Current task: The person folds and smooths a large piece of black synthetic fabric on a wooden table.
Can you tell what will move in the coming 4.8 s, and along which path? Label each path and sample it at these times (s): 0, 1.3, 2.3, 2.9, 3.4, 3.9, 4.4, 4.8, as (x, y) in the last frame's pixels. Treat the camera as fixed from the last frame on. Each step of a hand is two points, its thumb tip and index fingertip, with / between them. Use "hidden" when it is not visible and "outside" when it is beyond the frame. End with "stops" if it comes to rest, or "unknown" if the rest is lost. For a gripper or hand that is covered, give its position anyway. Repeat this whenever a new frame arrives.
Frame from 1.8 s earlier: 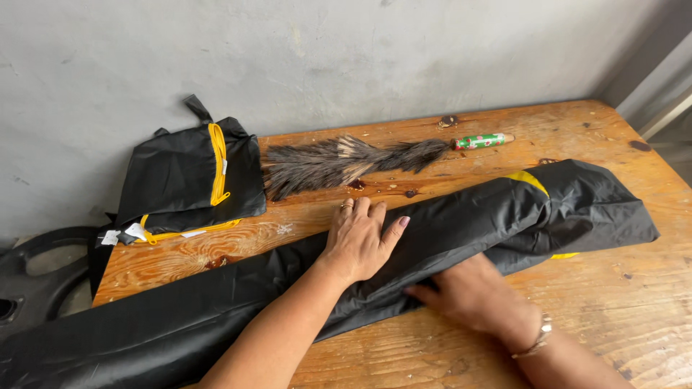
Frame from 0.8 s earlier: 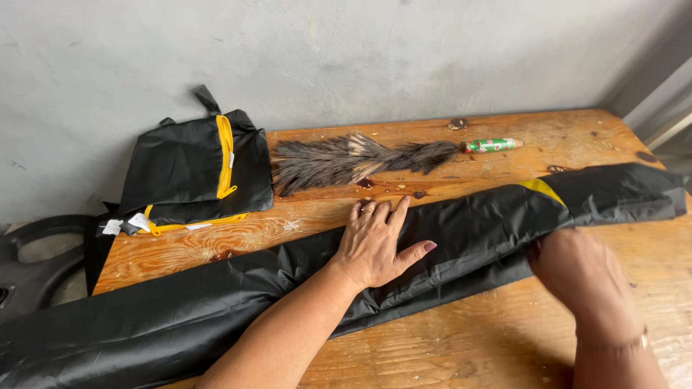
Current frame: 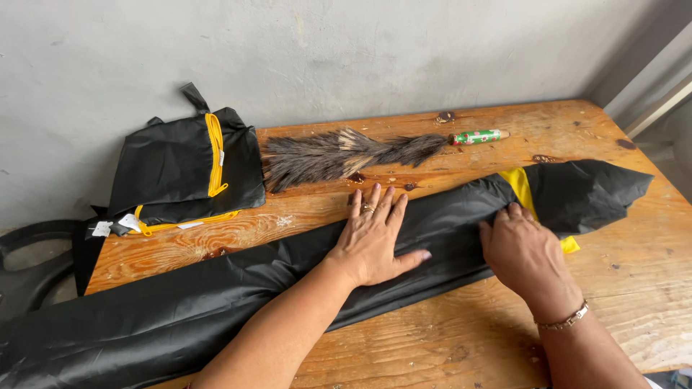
large black fabric with yellow stripe: (346, 270) (359, 274) (400, 257) (471, 225) (502, 213) (511, 208) (528, 210) (523, 206)
left hand: (427, 257)/(403, 197) (439, 277)/(399, 200) (443, 279)/(399, 205) (422, 254)/(378, 196) (425, 260)/(382, 198) (425, 263)/(387, 203) (411, 287)/(414, 237) (398, 257)/(408, 227)
right hand: (473, 229)/(501, 214) (454, 215)/(480, 177) (444, 219)/(473, 177) (474, 206)/(494, 173) (469, 215)/(463, 182) (430, 224)/(431, 186) (440, 223)/(457, 187) (418, 276)/(422, 208)

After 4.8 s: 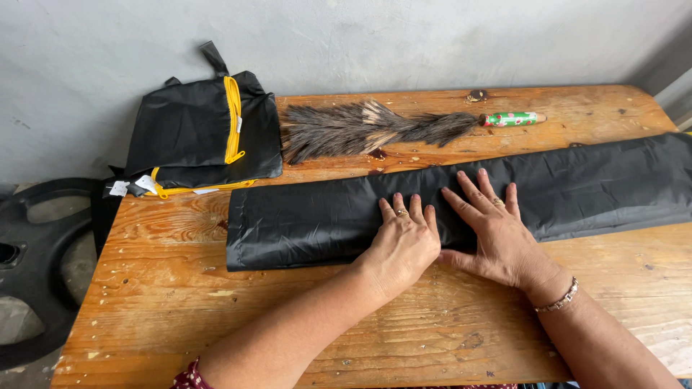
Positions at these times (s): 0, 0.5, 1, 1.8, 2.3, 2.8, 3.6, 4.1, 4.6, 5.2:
large black fabric with yellow stripe: (557, 194) (551, 196) (549, 196) (550, 192) (552, 190) (556, 192) (557, 191) (562, 191) (566, 191) (573, 210)
left hand: (414, 239)/(428, 209) (450, 231)/(452, 223) (461, 266)/(424, 236) (461, 261)/(422, 237) (458, 265)/(423, 243) (413, 234)/(424, 189) (411, 209)/(411, 210) (412, 209)/(412, 209) (408, 208)/(410, 192) (382, 258)/(397, 219)
right hand: (435, 260)/(444, 190) (442, 236)/(436, 200) (448, 221)/(441, 191) (443, 230)/(436, 190) (486, 232)/(468, 179) (486, 232)/(468, 181) (465, 199)/(463, 180) (422, 191)/(425, 167) (418, 207)/(436, 157) (433, 246)/(447, 187)

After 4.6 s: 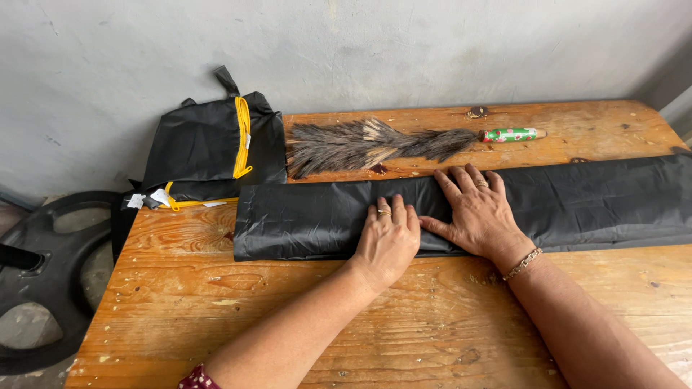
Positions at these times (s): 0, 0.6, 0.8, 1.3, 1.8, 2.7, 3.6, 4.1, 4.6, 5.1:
large black fabric with yellow stripe: (562, 206) (569, 225) (566, 228) (565, 227) (561, 231) (558, 238) (540, 236) (529, 235) (573, 226) (577, 227)
left hand: (407, 222)/(409, 206) (380, 270)/(396, 232) (379, 279)/(390, 243) (376, 264)/(387, 236) (345, 314)/(374, 237) (385, 241)/(347, 209) (405, 234)/(381, 199) (399, 243)/(382, 201) (392, 228)/(369, 199) (379, 223)/(358, 196)
right hand: (417, 220)/(435, 172) (431, 259)/(446, 201) (431, 266)/(447, 212) (407, 252)/(422, 188) (403, 257)/(415, 194) (411, 234)/(415, 194) (427, 226)/(438, 183) (373, 264)/(386, 215) (465, 221)/(452, 192) (425, 236)/(426, 193)

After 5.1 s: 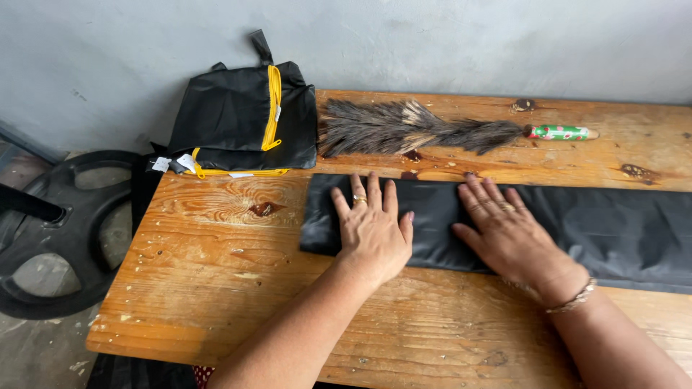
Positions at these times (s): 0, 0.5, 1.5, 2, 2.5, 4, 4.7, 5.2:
large black fabric with yellow stripe: (633, 238) (635, 239) (645, 241) (650, 239) (659, 240) (643, 237) (627, 232) (538, 244)
left hand: (411, 212)/(390, 181) (413, 209)/(392, 182) (399, 229)/(412, 209) (392, 206)/(395, 192) (373, 203)/(376, 188) (386, 259)/(402, 210) (419, 267)/(403, 210) (472, 260)/(435, 200)
right hand: (456, 230)/(462, 185) (413, 278)/(414, 209) (446, 242)/(432, 205) (467, 229)/(445, 197) (469, 227)/(443, 199) (434, 234)/(448, 190) (481, 210)/(497, 169) (439, 238)/(460, 188)

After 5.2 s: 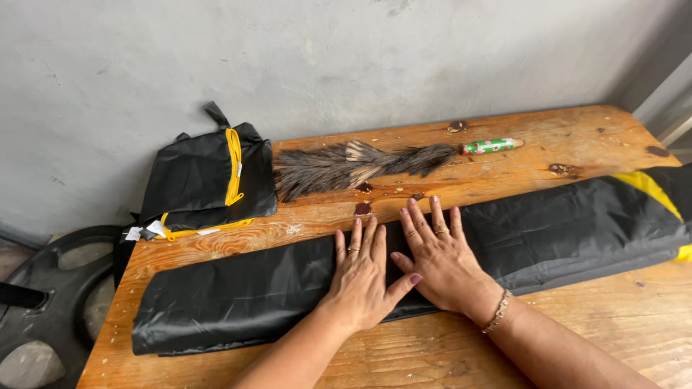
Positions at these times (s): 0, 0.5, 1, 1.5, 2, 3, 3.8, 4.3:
large black fabric with yellow stripe: (476, 251) (405, 272) (337, 280) (303, 281) (297, 285) (310, 283) (316, 277) (392, 283)
left hand: (418, 275)/(381, 225) (421, 265)/(389, 219) (348, 276)/(327, 237) (418, 260)/(391, 223) (412, 261)/(388, 222) (403, 262)/(388, 224) (405, 262)/(391, 250) (334, 301)/(331, 282)
right hand: (394, 260)/(403, 211) (396, 241)/(411, 196) (409, 239)/(427, 195) (394, 252)/(408, 206) (441, 201)/(465, 172) (414, 234)/(421, 195) (420, 264)/(425, 269) (510, 254)/(522, 261)

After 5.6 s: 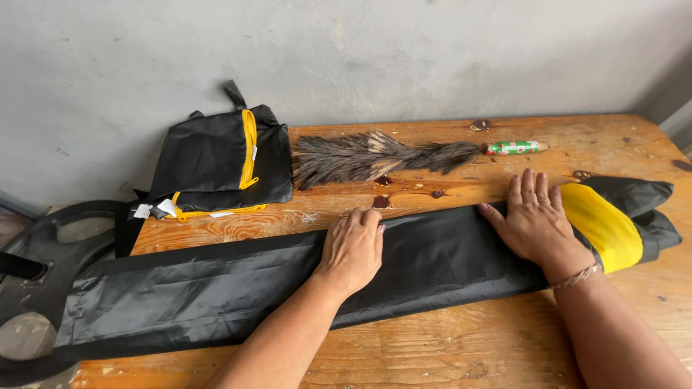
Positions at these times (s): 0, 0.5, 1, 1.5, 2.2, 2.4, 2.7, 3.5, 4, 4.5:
large black fabric with yellow stripe: (395, 265) (399, 264) (448, 253) (534, 237) (566, 235) (567, 238) (563, 237) (581, 226) stops
left hand: (381, 228)/(378, 224) (378, 228)/(371, 225) (375, 228)/(370, 217) (377, 232)/(370, 228) (369, 236)/(351, 220) (366, 232)/(345, 228) (359, 234)/(341, 238) (367, 224)/(350, 214) (362, 227)/(349, 216) (443, 270)/(412, 230)
right hand: (481, 205)/(517, 176) (435, 244)/(450, 195) (395, 276)/(397, 226) (397, 277)/(397, 227) (418, 235)/(416, 208) (423, 222)/(429, 210) (420, 215)/(437, 222) (462, 215)/(495, 181) (435, 230)/(446, 189) (440, 217)/(464, 183)

